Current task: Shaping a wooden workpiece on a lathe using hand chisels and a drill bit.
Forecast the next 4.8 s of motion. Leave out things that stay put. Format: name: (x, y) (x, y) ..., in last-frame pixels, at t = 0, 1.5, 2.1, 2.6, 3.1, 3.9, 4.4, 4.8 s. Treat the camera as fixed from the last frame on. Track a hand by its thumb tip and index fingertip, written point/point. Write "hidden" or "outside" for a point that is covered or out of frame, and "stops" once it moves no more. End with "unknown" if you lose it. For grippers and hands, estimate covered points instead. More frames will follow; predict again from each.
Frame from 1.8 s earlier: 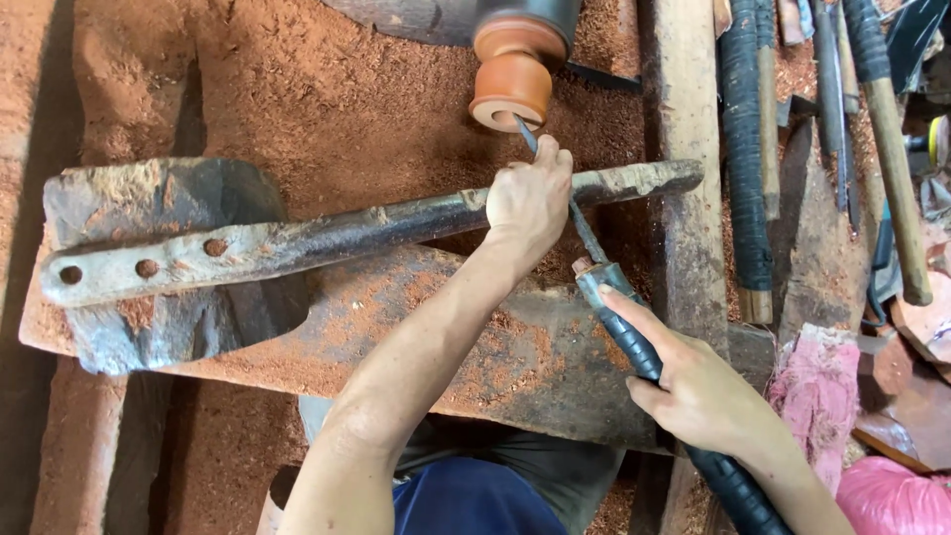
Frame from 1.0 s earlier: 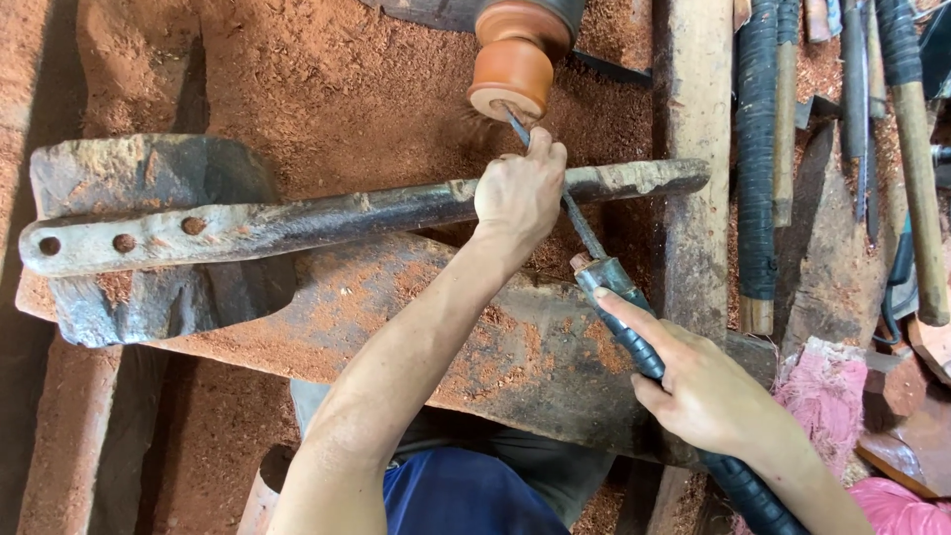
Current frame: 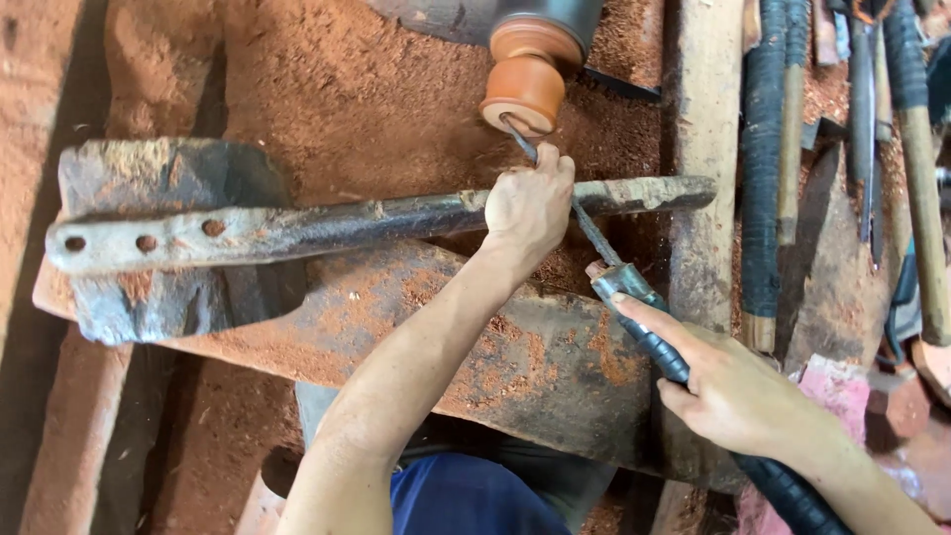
long turning chisel with black-wrapped handle: (639, 309) (643, 299) (643, 297) (617, 316) (621, 312) (631, 305) (641, 298) (642, 301)
right hand: (660, 390)/(621, 294) (655, 382)/(619, 289) (669, 375)/(627, 290) (618, 386)/(594, 291) (620, 386)/(597, 298) (638, 379)/(606, 291) (658, 377)/(620, 296) (662, 376)/(619, 290)

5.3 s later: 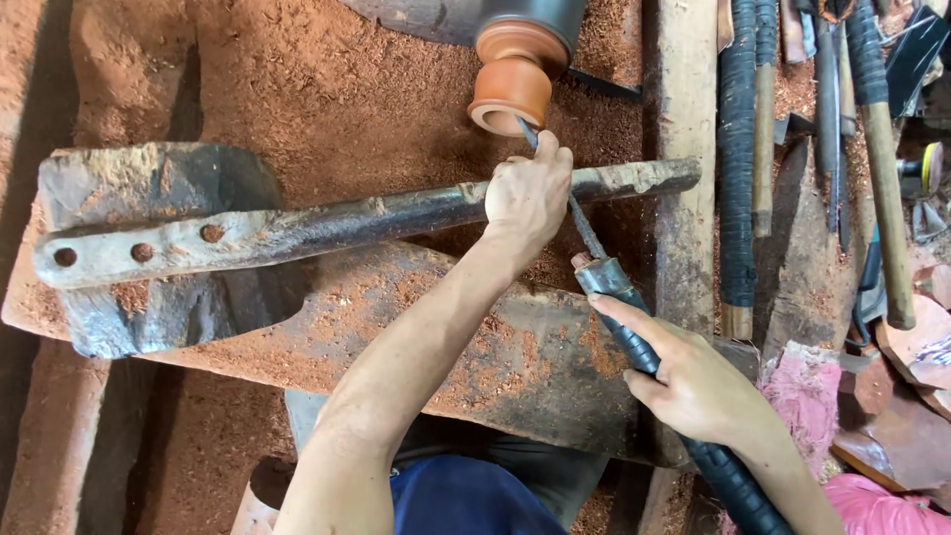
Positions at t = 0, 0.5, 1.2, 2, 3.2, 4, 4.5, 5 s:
long turning chisel with black-wrapped handle: (620, 305) (622, 297) (632, 293) (642, 281) (626, 292) (636, 280) (649, 262) (636, 274)
right hand: (622, 381)/(587, 286) (630, 371)/(594, 284) (646, 367)/(606, 289) (671, 362)/(619, 294) (632, 364)/(600, 287) (661, 353)/(613, 282) (677, 335)/(618, 260) (668, 348)/(620, 285)

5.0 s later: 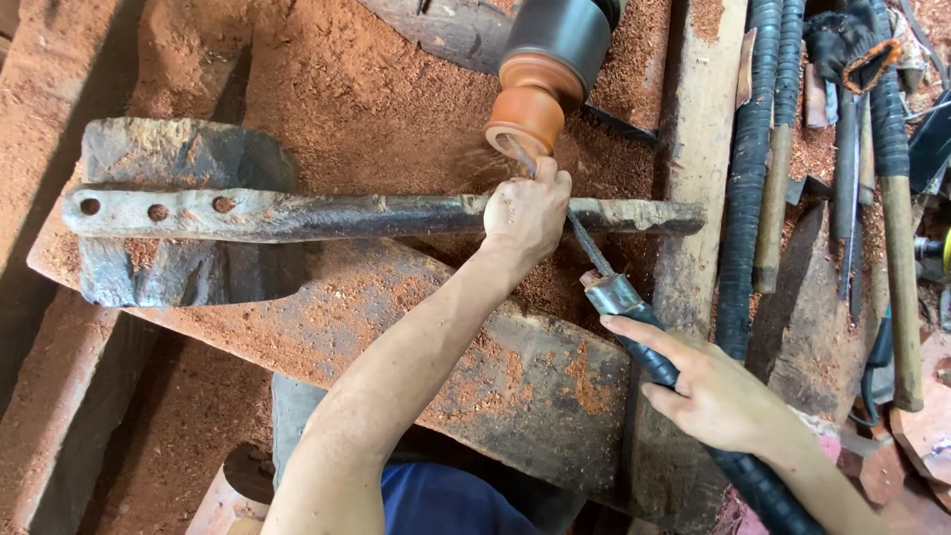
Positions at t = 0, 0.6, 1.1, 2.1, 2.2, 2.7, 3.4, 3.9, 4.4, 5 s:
long turning chisel with black-wrapped handle: (632, 318) (621, 324) (629, 321) (645, 300) (644, 300) (627, 311) (605, 327) (601, 330) (605, 329) (629, 323)
right hand: (653, 398)/(614, 326) (620, 398)/(597, 321) (642, 397)/(613, 327) (674, 382)/(628, 305) (677, 384)/(632, 309) (639, 388)/(608, 312) (591, 404)/(572, 312) (589, 409)/(573, 319) (593, 404)/(577, 322) (623, 403)/(594, 332)

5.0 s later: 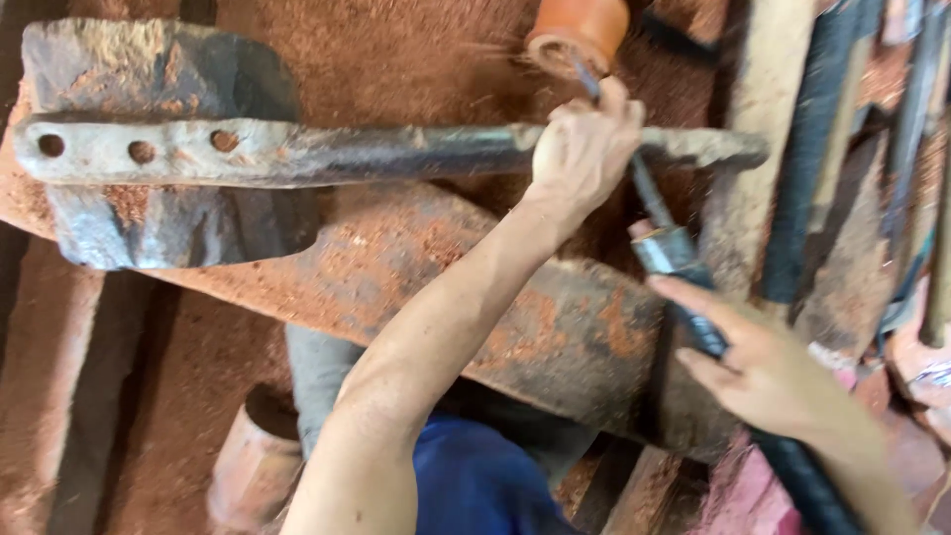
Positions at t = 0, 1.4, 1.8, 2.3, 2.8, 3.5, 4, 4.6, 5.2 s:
long turning chisel with black-wrapped handle: (684, 282) (628, 301) (632, 301) (641, 301) (648, 285) (651, 282) (630, 286) (642, 286) (648, 282)
right hand: (673, 366)/(644, 291) (621, 428)/(632, 335) (623, 424)/(615, 355) (636, 425)/(623, 364) (652, 414)/(633, 354) (668, 412)/(633, 343) (621, 409)/(607, 342) (646, 409)/(626, 354) (651, 402)/(627, 346)

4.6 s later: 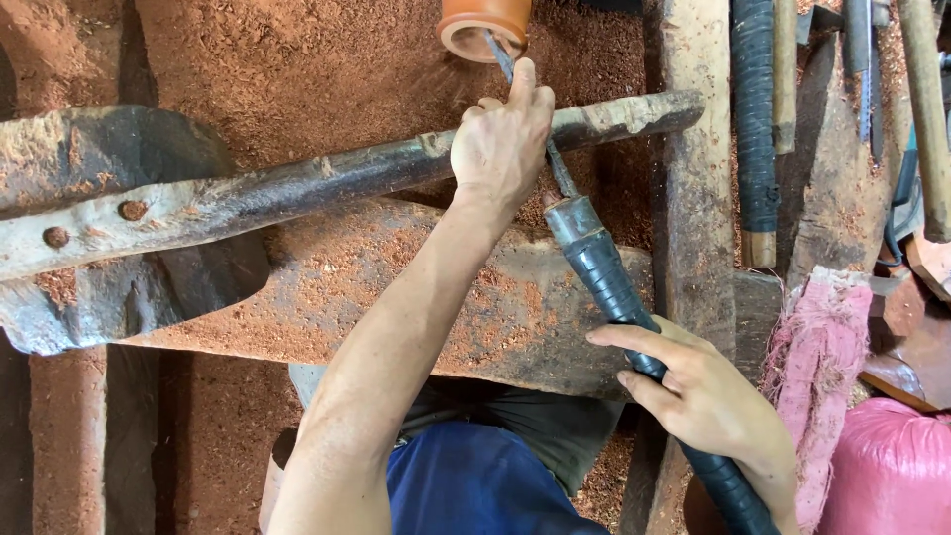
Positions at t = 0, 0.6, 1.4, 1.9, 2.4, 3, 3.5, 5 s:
long turning chisel with black-wrapped handle: (594, 259) (599, 253) (575, 262) (582, 258) (596, 251) (603, 248) (576, 252) (581, 253)
right hand: (623, 381)/(592, 332) (625, 374)/(589, 324) (589, 380)/(565, 334) (608, 376)/(581, 331) (628, 373)/(593, 328) (639, 372)/(610, 335) (592, 371)/(570, 330) (604, 372)/(585, 341)

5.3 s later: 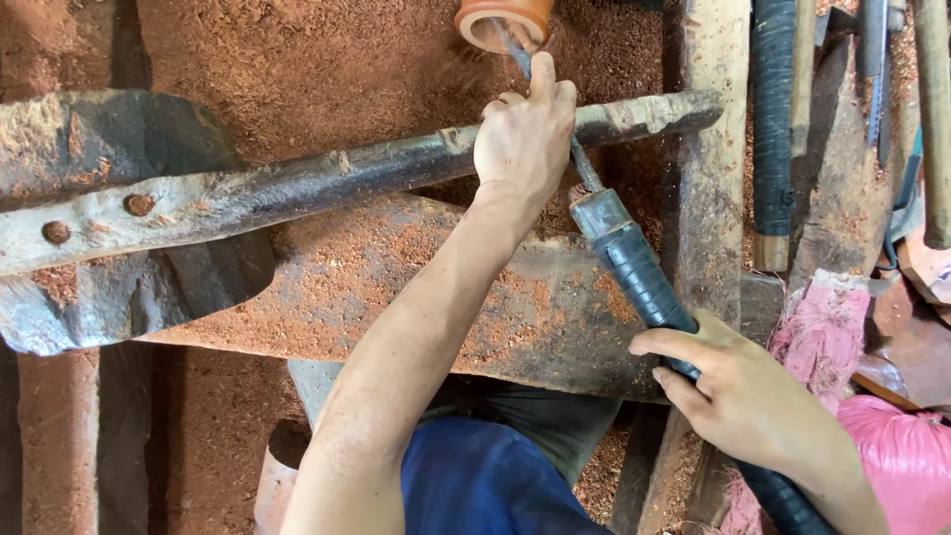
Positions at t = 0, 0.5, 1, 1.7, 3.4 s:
long turning chisel with black-wrapped handle: (624, 251) (634, 250) (607, 257) (611, 256) (696, 433)
left hand: (535, 115)/(535, 103) (540, 113)/(534, 104) (538, 117)/(538, 101) (540, 107)/(535, 94) (484, 117)/(491, 46)
right hand: (652, 377)/(633, 341) (672, 379)/(650, 348) (622, 385)/(606, 351) (635, 380)/(618, 352) outside/(680, 500)

